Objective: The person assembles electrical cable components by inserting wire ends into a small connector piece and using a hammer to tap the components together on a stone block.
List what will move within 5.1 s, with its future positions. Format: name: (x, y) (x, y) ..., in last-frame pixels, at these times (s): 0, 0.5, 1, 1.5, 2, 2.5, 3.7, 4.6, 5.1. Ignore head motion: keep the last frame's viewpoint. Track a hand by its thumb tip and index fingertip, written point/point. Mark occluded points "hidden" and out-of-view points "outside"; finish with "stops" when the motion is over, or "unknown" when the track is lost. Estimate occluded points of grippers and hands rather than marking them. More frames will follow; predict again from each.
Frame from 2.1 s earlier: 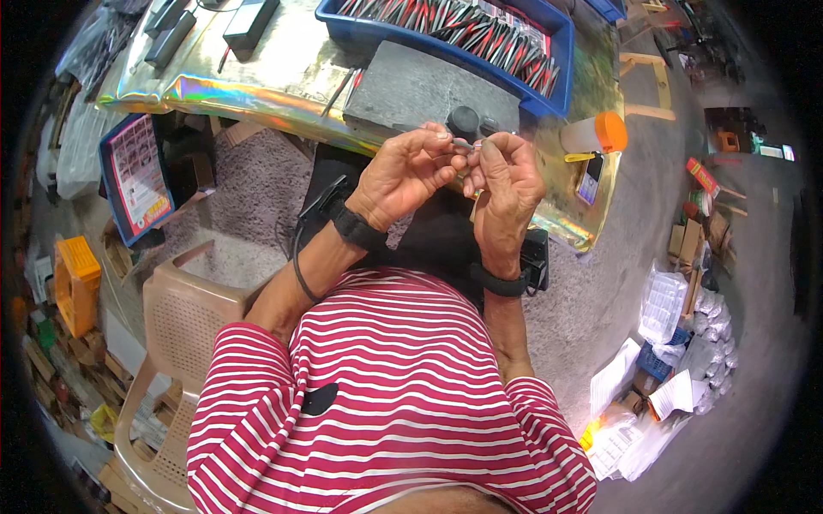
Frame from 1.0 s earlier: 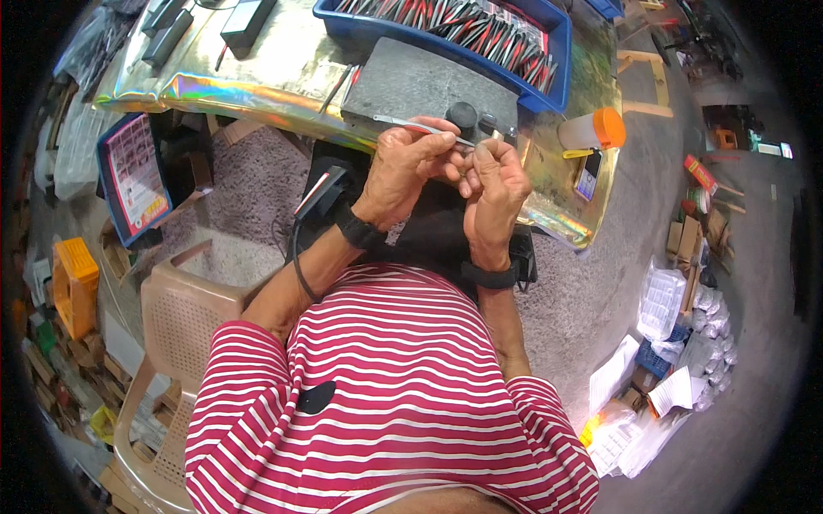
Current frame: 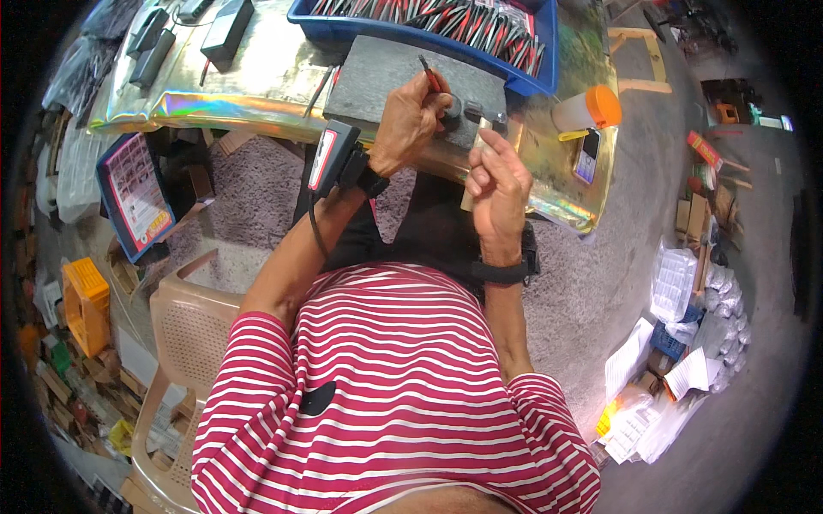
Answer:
wooden-handled hammer: (481, 139) (481, 139) (481, 139) (481, 139) (477, 156) (478, 153) (571, 124) (481, 134) (476, 139)
slim red and grey component: (432, 80) (438, 79) (435, 76) (436, 74) (440, 75) (464, 90) (473, 98) (458, 14) hidden
left hand: (450, 97)/(447, 96) (448, 95)/(446, 96) (449, 95)/(446, 94) (452, 95)/(447, 95) (446, 95)/(447, 93) (447, 111)/(457, 97) (460, 106)/(465, 100) (462, 30)/(459, 27) (461, 20)/(449, 9)
right hand: (491, 148)/(485, 131) (518, 172)/(515, 159) (503, 169)/(498, 163) (490, 165)/(479, 177) (475, 162)/(472, 174) (475, 160)/(461, 159) (550, 159)/(558, 153) (479, 150)/(489, 131) (538, 163)/(534, 159)

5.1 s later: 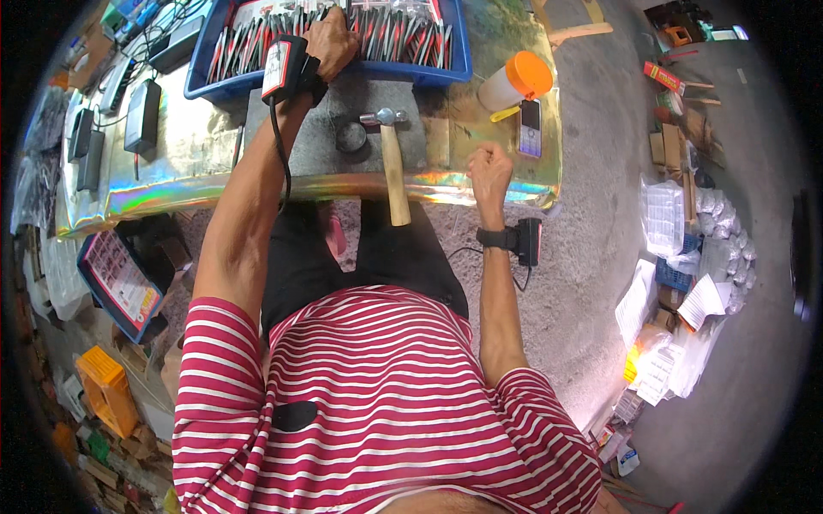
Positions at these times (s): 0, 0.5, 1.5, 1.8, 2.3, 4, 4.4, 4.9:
slim red and grey component: (238, 145) (238, 145) (238, 145) (232, 141) (203, 161) (292, 175) (298, 169) (315, 146)
left hand: (355, 30)/(341, 22) (349, 42)/(340, 26) (242, 153)/(233, 143) (236, 153)/(227, 139) (222, 147)/(229, 138) (327, 168)/(325, 154) (337, 164)/(348, 161) (346, 144)/(346, 142)
right hand: (479, 150)/(474, 146) (474, 135)/(474, 134) (484, 127)/(488, 138) (483, 132)/(479, 131) (473, 126)/(472, 123) (380, 163)/(380, 164) (373, 164)/(372, 166) (371, 167)/(360, 146)

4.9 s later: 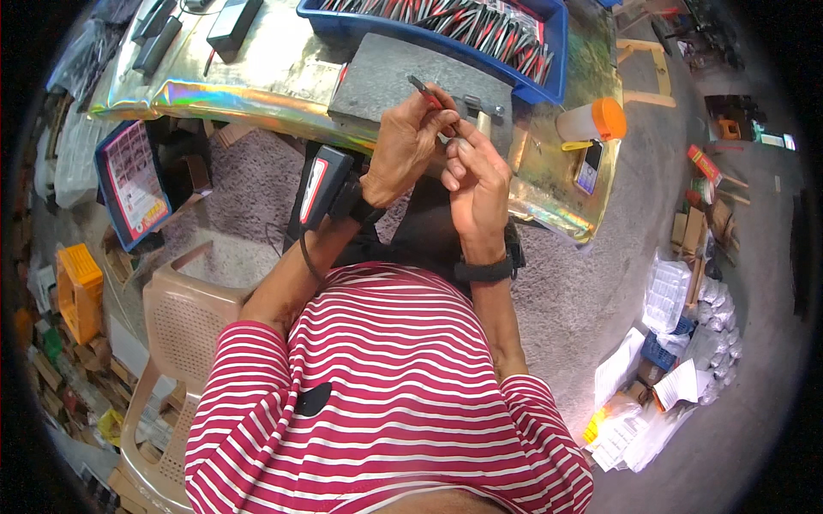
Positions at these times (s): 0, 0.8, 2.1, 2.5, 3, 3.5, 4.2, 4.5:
wooden-handled hammer: (484, 125) (484, 125) (484, 125) (479, 149) (480, 147) (550, 132) (576, 129) (633, 120)
slim red and grey component: (433, 100) (434, 84) (452, 85) (464, 95) (473, 98) (478, 101) (483, 99) (484, 99)
left hand: (451, 113)/(452, 111) (451, 100)/(453, 100) (455, 109)/(454, 102) (452, 114)/(460, 103) (457, 114)/(466, 104) (464, 114)/(468, 104) stops
right hand: (467, 142)/(458, 122) (512, 180)/(509, 165) (498, 175)/(496, 166) (481, 167)/(472, 173) (482, 160)/(467, 161) (542, 165)/(537, 173) (582, 177)/(584, 165) (607, 174)/(603, 168)

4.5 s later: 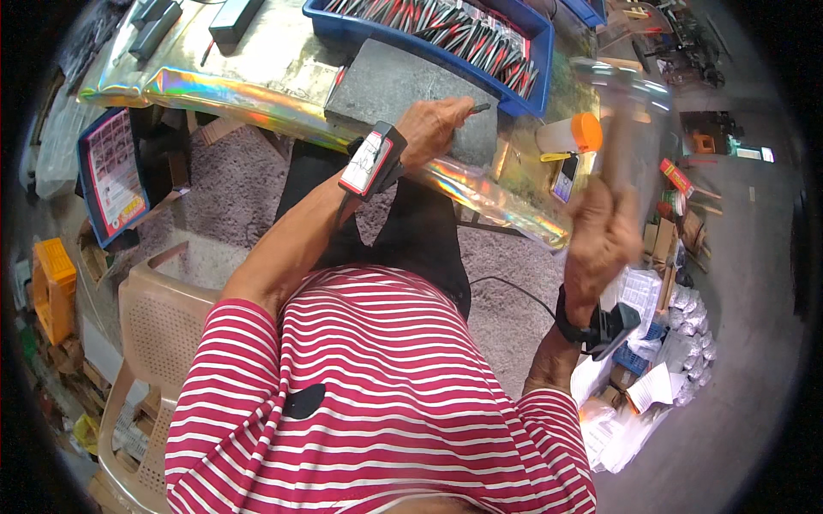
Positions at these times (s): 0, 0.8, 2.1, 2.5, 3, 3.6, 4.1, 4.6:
wooden-handled hammer: (617, 135) (489, 153) (473, 158) stops
slim red and grey component: (475, 111) (465, 105) (470, 33) hidden hidden hidden hidden hidden
left hand: (451, 121)/(463, 111) (452, 119)/(458, 111) (477, 39)/(471, 27) (376, 43)/(364, 25) (301, 85)/(301, 74) (331, 89)/(326, 72) (324, 78)/(322, 70) (304, 83)/(307, 73)
right hand: (591, 181)/(586, 176) (485, 168)/(469, 180) (518, 170)/(515, 169) (521, 160)/(519, 159) (523, 158)/(523, 161) (520, 154)/(525, 165) (530, 167)/(530, 175) (527, 169)/(528, 173)

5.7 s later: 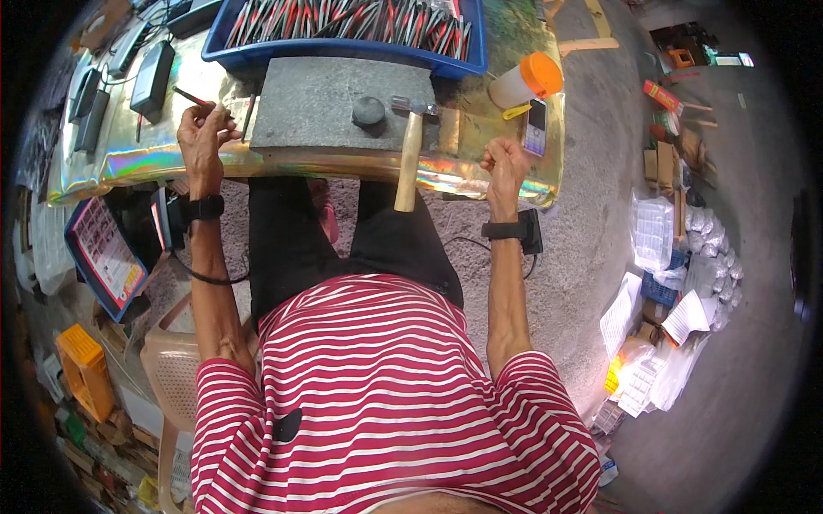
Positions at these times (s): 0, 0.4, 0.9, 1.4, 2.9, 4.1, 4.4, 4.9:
slim red and grey component: (203, 105) (307, 121) (334, 138) (334, 139) (330, 112) (344, 86) stops
left hand: (221, 104)/(216, 104) (327, 120)/(330, 118) (348, 135)/(358, 129) (350, 134)/(358, 133) (352, 119)/(355, 116) (366, 102)/(364, 99) stops
right hand: (493, 143)/(492, 143) (426, 129)/(422, 130) (395, 144)/(395, 140) (398, 142)/(396, 142) (377, 144)/(370, 130) (425, 167)/(417, 154) stops

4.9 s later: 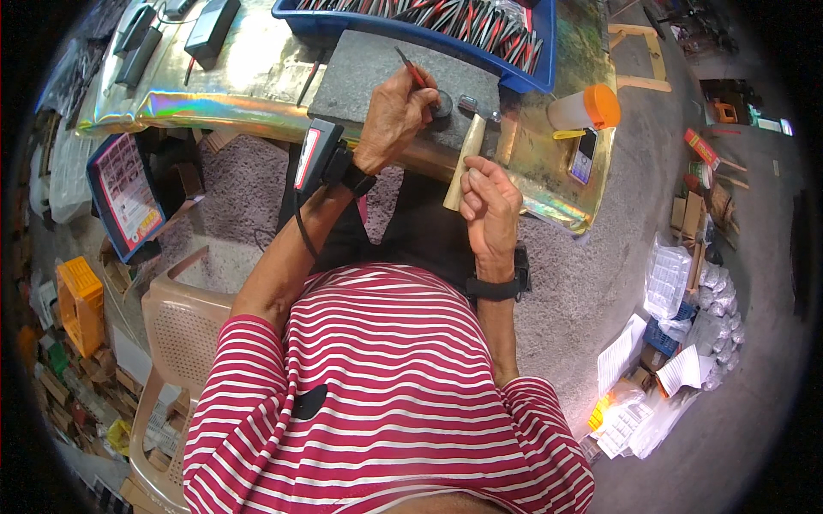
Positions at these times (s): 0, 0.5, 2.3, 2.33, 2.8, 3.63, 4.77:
wooden-handled hammer: (468, 152) (468, 152) (469, 150) (469, 150) (487, 144) (641, 128) (502, 132)
slim red and grey component: (414, 72) (416, 74) (461, 94) (461, 94) (468, 97) stops
left hand: (435, 90)/(435, 91) (434, 92)/(433, 91) (444, 108)/(451, 98) (445, 109)/(453, 99) (448, 107)/(453, 100) stops
right hand: (477, 171)/(470, 161) (477, 171)/(470, 161) (462, 165)/(453, 172) (463, 164)/(453, 173) (486, 161)/(477, 168) (606, 188)/(613, 175) (499, 149)/(487, 161)

